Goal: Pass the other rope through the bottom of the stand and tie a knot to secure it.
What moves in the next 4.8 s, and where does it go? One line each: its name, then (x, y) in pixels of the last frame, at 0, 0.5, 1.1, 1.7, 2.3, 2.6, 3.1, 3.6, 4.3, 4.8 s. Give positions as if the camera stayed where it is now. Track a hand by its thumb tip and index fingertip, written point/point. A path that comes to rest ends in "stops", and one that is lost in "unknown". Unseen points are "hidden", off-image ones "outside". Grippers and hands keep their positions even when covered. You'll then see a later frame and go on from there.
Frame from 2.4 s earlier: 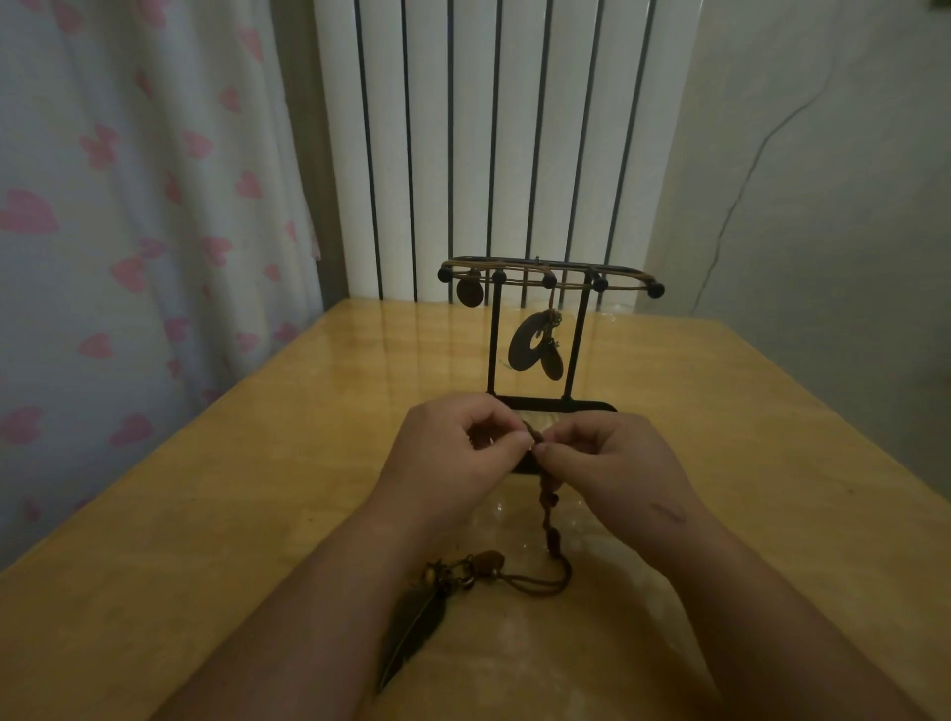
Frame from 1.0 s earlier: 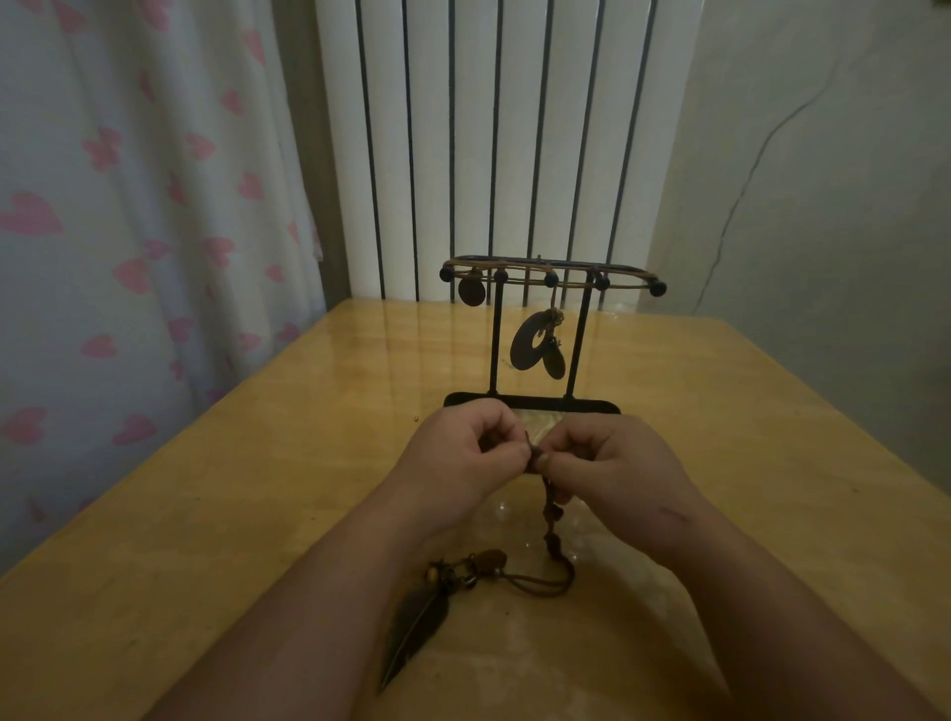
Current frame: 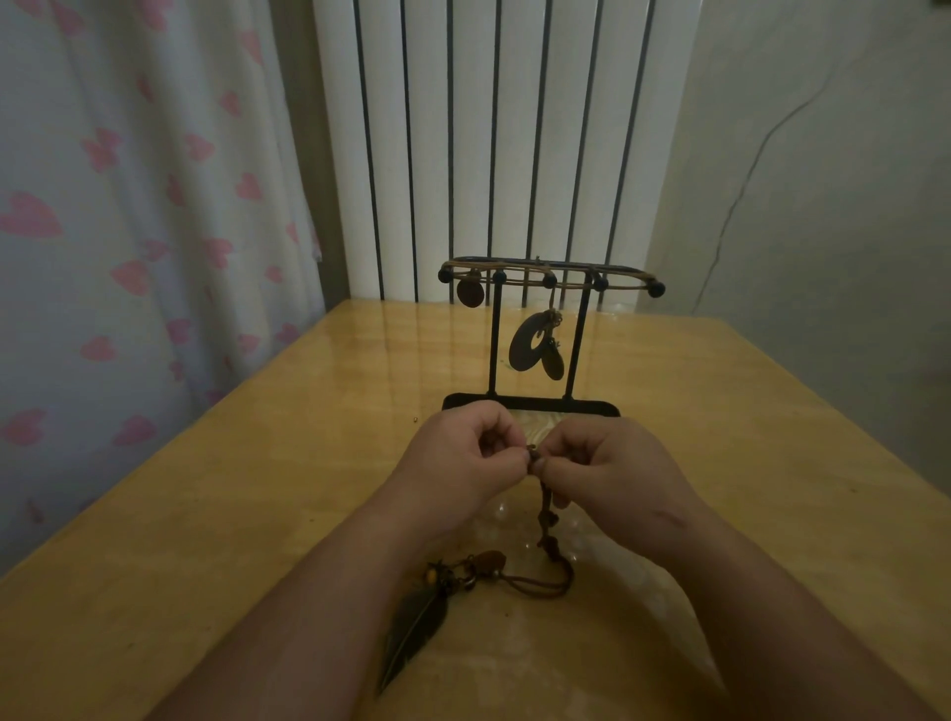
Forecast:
left hand: (528, 451)/(530, 449) (527, 449)/(532, 457) (528, 445)/(534, 457) (520, 442)/(526, 458) (523, 452)/(528, 465) (520, 447)/(527, 462) (518, 452)/(528, 468) (516, 450)/(529, 470) (518, 449)/(528, 467) (512, 450)/(520, 466)
right hand: (533, 457)/(531, 474) (530, 455)/(530, 476) (531, 450)/(530, 474) (524, 453)/(521, 466) (525, 455)/(519, 458) (524, 453)/(518, 454) (518, 455)/(521, 454) (518, 458)/(520, 457) (513, 452)/(519, 457) (514, 450)/(517, 457)

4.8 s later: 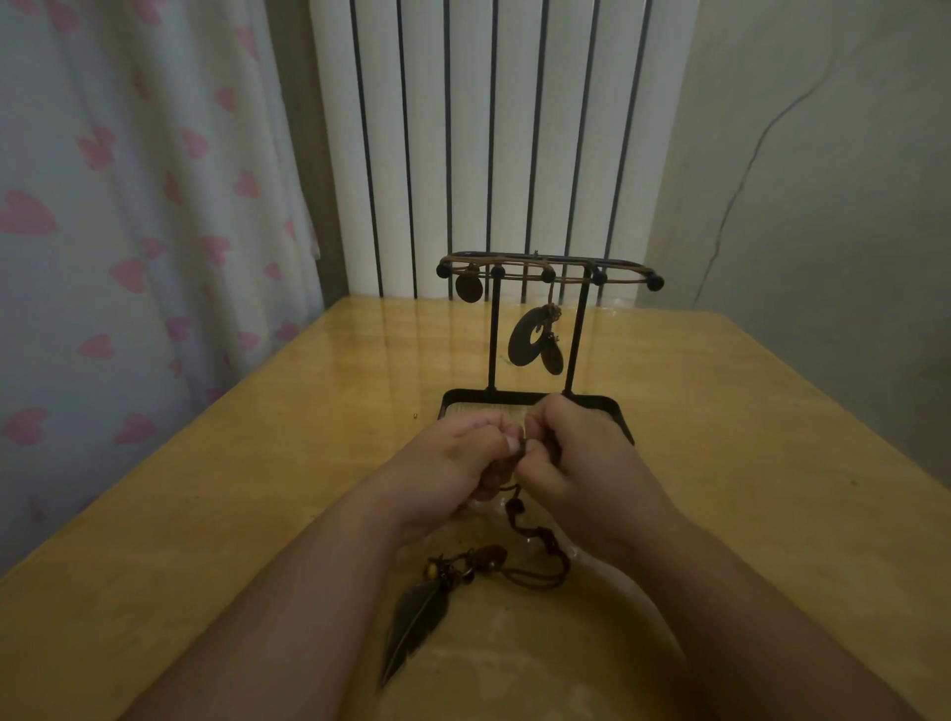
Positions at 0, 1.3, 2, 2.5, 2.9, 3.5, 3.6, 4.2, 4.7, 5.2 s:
brown cord necklace with leaf pendant: (547, 540) (533, 532) (532, 532) (534, 534) (537, 529) (525, 527) stops
left hand: (511, 445)/(520, 461) (518, 435)/(525, 450) (517, 440)/(524, 457) (516, 440)/(524, 461) (520, 435)/(526, 449) (512, 434)/(524, 454) (514, 437)/(525, 455) (523, 427)/(535, 444) (515, 427)/(530, 441) (513, 432)/(523, 449)
right hand: (513, 445)/(517, 452) (521, 443)/(528, 449) (520, 445)/(525, 450) (519, 446)/(527, 455) (526, 430)/(527, 439) (525, 439)/(523, 441) (523, 443)/(523, 447) (531, 426)/(531, 434) (524, 430)/(523, 438) (524, 432)/(524, 440)

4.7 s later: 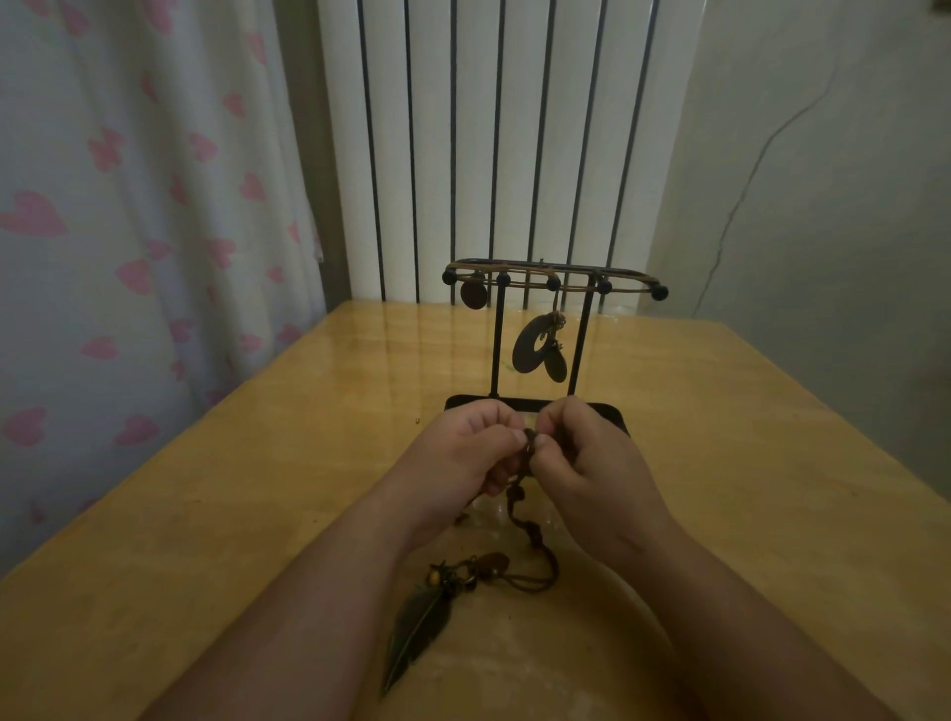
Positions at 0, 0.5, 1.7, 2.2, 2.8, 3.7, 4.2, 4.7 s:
brown cord necklace with leaf pendant: (532, 534) (532, 533) (534, 531) (532, 530) (543, 528) (545, 531) (545, 528) (554, 501)
left hand: (520, 434)/(535, 449) (517, 439)/(528, 456) (523, 432)/(540, 445) (525, 433)/(535, 447) (517, 426)/(528, 448) (510, 428)/(520, 451) (499, 427)/(512, 450) (494, 424)/(511, 445)
right hand: (529, 438)/(528, 446) (529, 440)/(529, 447) (536, 429)/(533, 438) (533, 439)/(533, 439) (542, 426)/(536, 431) (536, 443)/(536, 410) (545, 446)/(536, 422) (586, 417)/(574, 418)

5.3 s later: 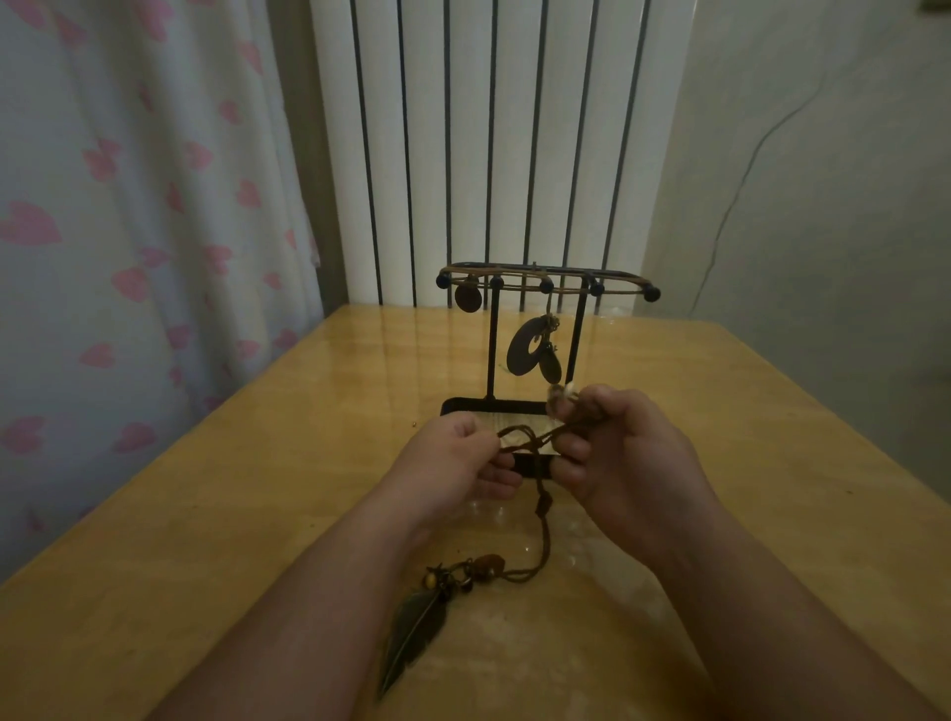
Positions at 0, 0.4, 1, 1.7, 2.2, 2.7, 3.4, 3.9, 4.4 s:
brown cord necklace with leaf pendant: (542, 505) (532, 511) (522, 505) (552, 491) stops
left hand: (495, 435)/(509, 448) (514, 427)/(528, 436) (498, 410)/(510, 414) (470, 405)/(491, 414) (465, 403)/(475, 407) (486, 424)/(508, 398) (522, 425)/(533, 400) (519, 422)/(535, 411) (511, 412)/(528, 414)
right hand: (585, 392)/(570, 400) (606, 385)/(583, 404) (529, 448)/(520, 428) (524, 435)/(515, 428) (540, 417)/(516, 425) (551, 409)/(523, 432) (547, 415)/(522, 438) (551, 416)/(523, 448) (535, 419)/(520, 430)

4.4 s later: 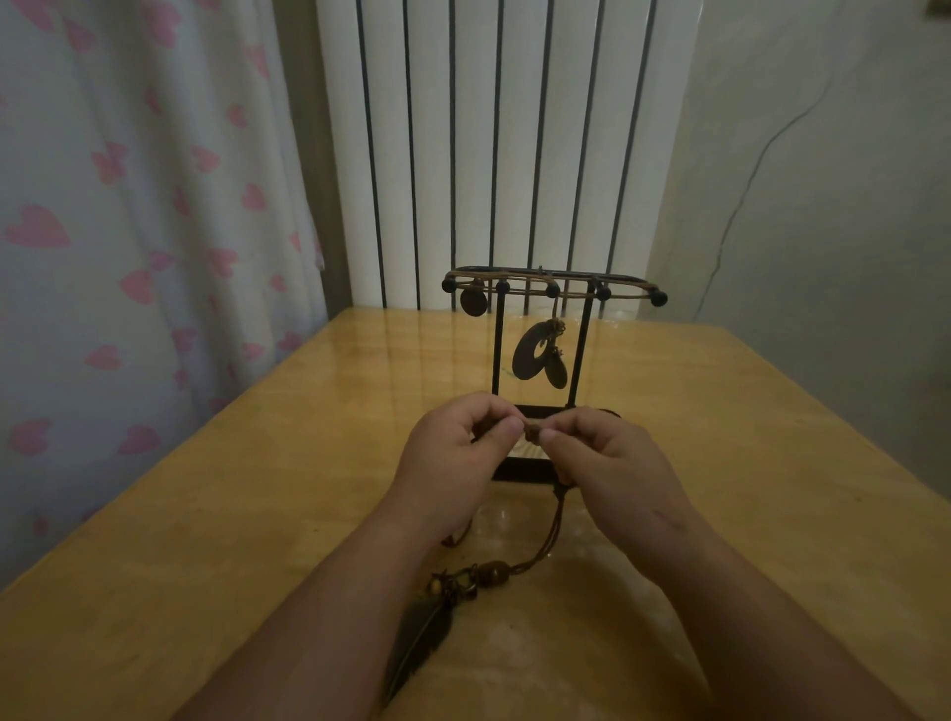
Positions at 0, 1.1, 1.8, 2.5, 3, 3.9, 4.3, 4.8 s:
brown cord necklace with leaf pendant: (560, 492) (557, 496) (545, 504) (533, 490) (535, 494) (535, 497) (517, 493) (527, 486)
left hand: (518, 417)/(535, 419) (524, 435)/(532, 439) (527, 438)/(538, 446) (529, 424)/(537, 430) (527, 437)/(534, 428) (542, 435)/(549, 405) (535, 424)/(547, 415) (536, 432)/(549, 414)
right hand: (542, 425)/(527, 435) (538, 436)/(536, 428) (537, 439)/(535, 448) (543, 424)/(538, 419) (554, 420)/(543, 430) (561, 422)/(545, 434) (552, 415)/(544, 417) (558, 416)/(542, 425)

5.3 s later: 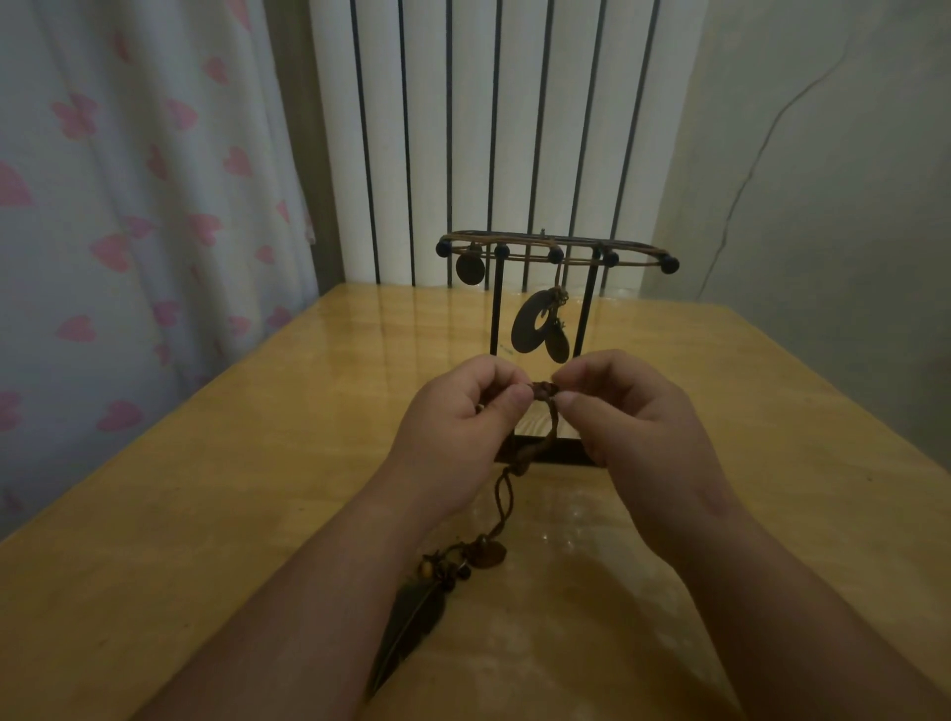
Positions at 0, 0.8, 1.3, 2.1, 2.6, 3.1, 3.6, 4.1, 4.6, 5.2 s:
brown cord necklace with leaf pendant: (519, 465) (536, 471) (526, 469) (526, 481) (527, 497) (528, 503) (528, 502) (528, 501) (529, 504) (524, 515)
left hand: (526, 384)/(542, 396) (534, 399)/(546, 394) (527, 391)/(542, 399) (535, 401)/(544, 402) (535, 424)/(536, 428) (532, 430)/(532, 440) (538, 428)/(539, 437) (537, 429)/(538, 435) (534, 430)/(538, 442) (533, 450)/(535, 457)
right hand: (557, 389)/(550, 384) (555, 390)/(539, 390) (550, 398)/(543, 394) (542, 417)/(544, 420) (531, 432)/(543, 440) (528, 437)/(540, 443) (530, 435)/(542, 443) (531, 436)/(541, 443) (532, 441)/(540, 450) (529, 454)/(534, 454)

